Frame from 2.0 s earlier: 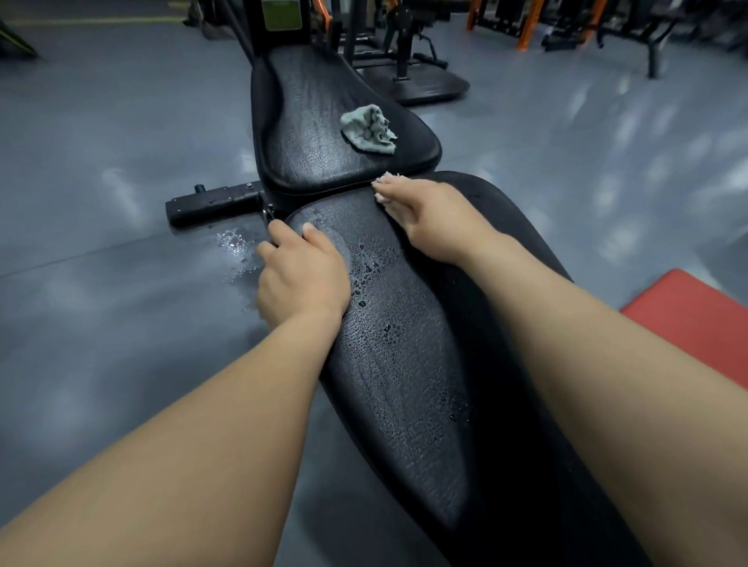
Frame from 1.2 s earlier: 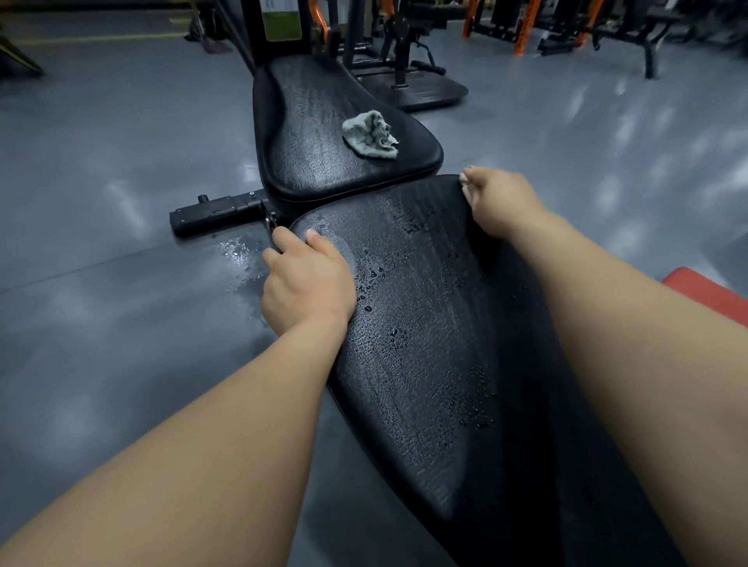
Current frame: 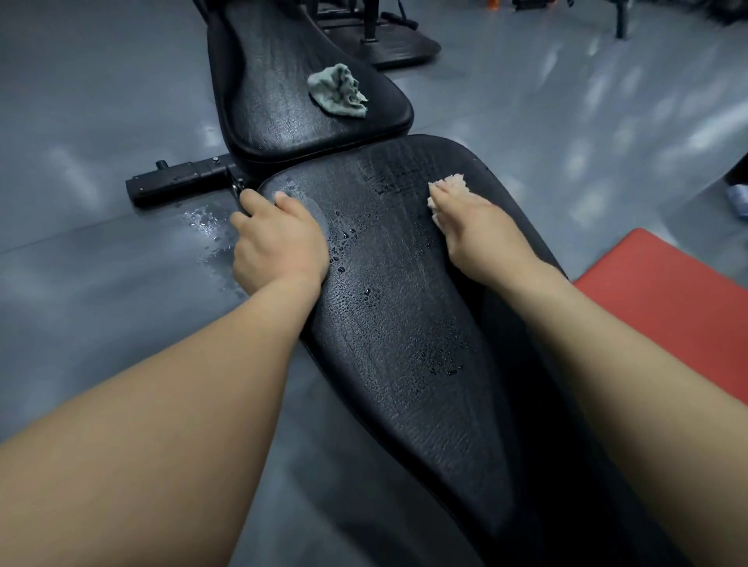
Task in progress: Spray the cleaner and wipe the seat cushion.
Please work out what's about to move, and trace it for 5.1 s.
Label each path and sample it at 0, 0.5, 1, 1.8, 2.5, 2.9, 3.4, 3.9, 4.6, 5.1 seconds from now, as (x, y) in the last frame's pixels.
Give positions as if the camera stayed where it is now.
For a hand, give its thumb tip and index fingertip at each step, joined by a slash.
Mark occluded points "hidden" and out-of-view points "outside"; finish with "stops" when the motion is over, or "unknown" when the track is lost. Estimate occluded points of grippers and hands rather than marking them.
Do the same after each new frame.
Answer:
crumpled white paper wipe: (445, 193) (430, 181) (438, 151) (389, 144) (362, 148) (405, 146) (468, 169) (411, 216) (376, 208) (359, 203)
right hand: (441, 216)/(437, 191) (425, 205)/(422, 191) (436, 159)/(438, 154) (389, 162)/(385, 158) (365, 166)/(362, 160) (403, 156)/(398, 139) (467, 175)/(465, 162) (406, 245)/(398, 222) (375, 240)/(362, 212) (360, 222)/(348, 208)

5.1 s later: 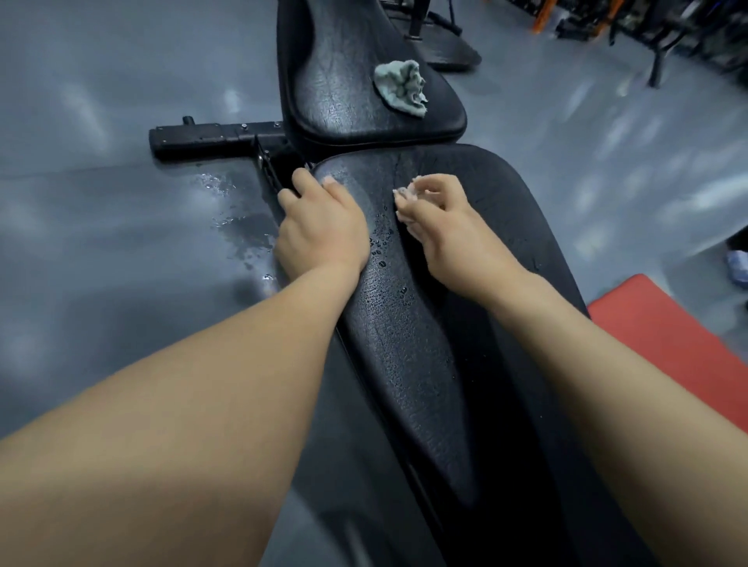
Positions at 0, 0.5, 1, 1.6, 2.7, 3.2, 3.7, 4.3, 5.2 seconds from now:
crumpled white paper wipe: (410, 202) (378, 179) (386, 152) (388, 157) (468, 182) (480, 162) (498, 165) (492, 171) (407, 193)
right hand: (408, 221)/(397, 205) (389, 193)/(375, 174) (394, 161)/(382, 152) (410, 180)/(382, 158) (465, 179)/(464, 160) (489, 170)/(481, 153) (502, 171)/(497, 176) (497, 189)/(490, 174) (419, 223)/(388, 200)

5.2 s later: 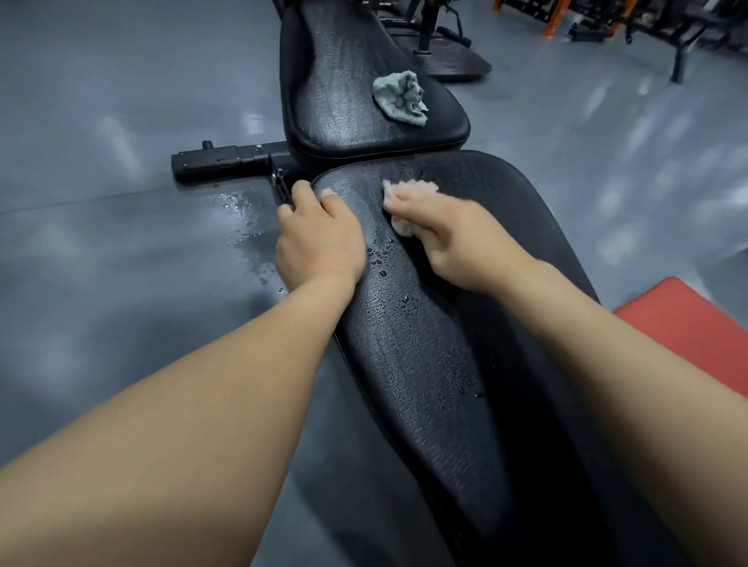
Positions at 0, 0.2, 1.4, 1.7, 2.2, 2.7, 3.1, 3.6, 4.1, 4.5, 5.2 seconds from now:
crumpled white paper wipe: (408, 201) (404, 199) (372, 175) (384, 209) (345, 176) (375, 242) (335, 185) (334, 193) (322, 207) (321, 226) (328, 203)
left hand: (321, 191)/(305, 185) (321, 192)/(306, 188) (314, 190)/(308, 191) (312, 193)/(309, 193) (303, 195)/(305, 187) (308, 269)/(314, 276) (303, 287)/(318, 285) stops
right hand: (421, 230)/(389, 209) (418, 221)/(385, 194) (398, 194)/(359, 169) (403, 237)/(366, 212) (366, 189)/(332, 165) (391, 271)/(364, 253) (363, 206)/(325, 176) (359, 214)/(318, 187) (346, 232)/(300, 214) (344, 248)/(302, 239) (352, 229)/(308, 206)

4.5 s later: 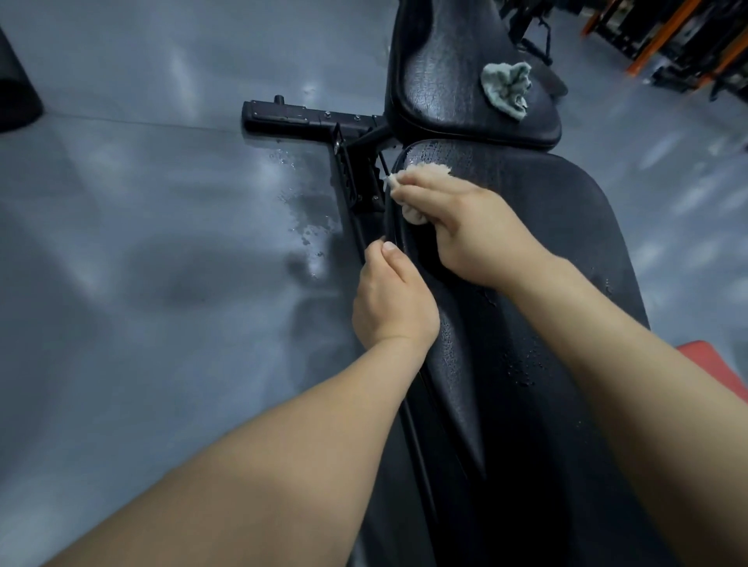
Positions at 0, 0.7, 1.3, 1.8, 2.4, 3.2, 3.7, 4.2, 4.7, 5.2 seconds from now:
crumpled white paper wipe: (417, 187) (423, 169) (434, 181) (446, 245) (426, 242) (432, 263) (473, 254) (479, 266) (522, 240) (522, 255)
left hand: (380, 246)/(384, 243) (378, 246)/(384, 247) (379, 247)/(388, 252) (377, 247)/(380, 242) (353, 240)/(394, 191) (362, 226)/(396, 187) (425, 230)/(400, 196) (425, 227)/(400, 192) (439, 219)/(448, 192) (444, 231)/(448, 218)
right hand: (434, 213)/(393, 196) (441, 199)/(402, 168) (458, 212)/(415, 174) (465, 283)/(421, 244) (433, 277)/(396, 243) (456, 295)/(409, 251) (488, 282)/(454, 239) (491, 294)/(464, 254) (539, 212)/(526, 201) (533, 258)/(532, 259)

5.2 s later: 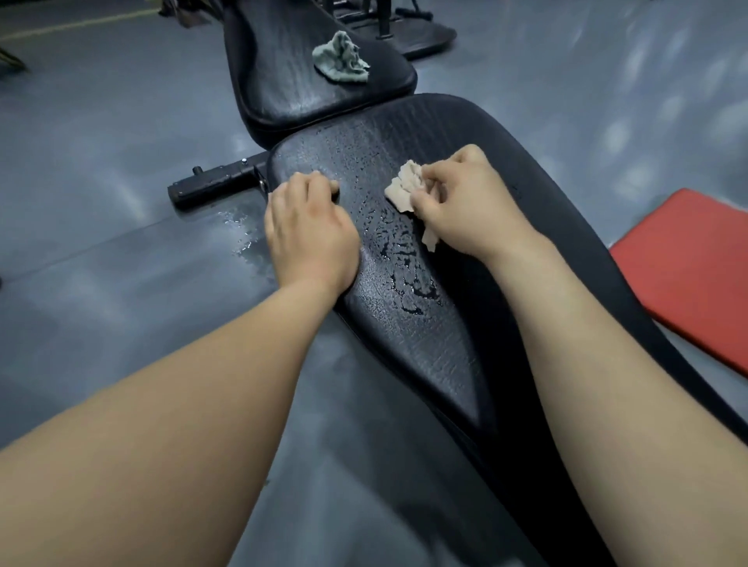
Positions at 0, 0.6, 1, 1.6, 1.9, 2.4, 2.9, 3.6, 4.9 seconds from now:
crumpled white paper wipe: (409, 193) (443, 179) (443, 167) (489, 154) (441, 164) (444, 174) (446, 173) (447, 185) (502, 178)
right hand: (417, 190)/(422, 192) (451, 173)/(473, 180) (453, 164)/(471, 164) (498, 167)/(487, 170) (456, 183)/(448, 185) (458, 192)/(451, 197) (463, 195)/(456, 190) (472, 208)/(457, 199) (513, 208)/(503, 198)

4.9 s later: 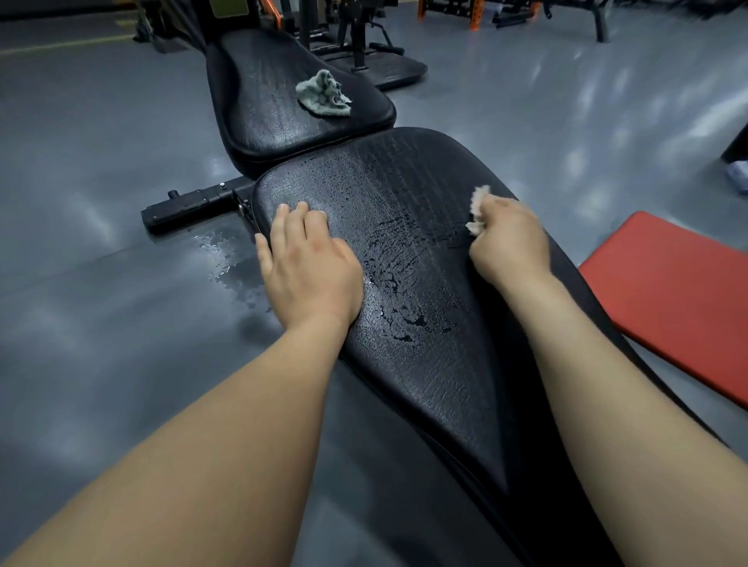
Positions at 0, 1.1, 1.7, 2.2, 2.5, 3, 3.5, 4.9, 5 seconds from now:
crumpled white paper wipe: (479, 208) (506, 220) (496, 224) (515, 230) (396, 245) (401, 239) (450, 239) (429, 261) (508, 251)
right hand: (491, 236)/(481, 226) (515, 247)/(509, 235) (502, 251)/(503, 222) (524, 263)/(517, 247) (424, 282)/(398, 244) (421, 274)/(402, 236) (463, 275)/(452, 230) (432, 277)/(447, 266) (504, 255)/(525, 254)

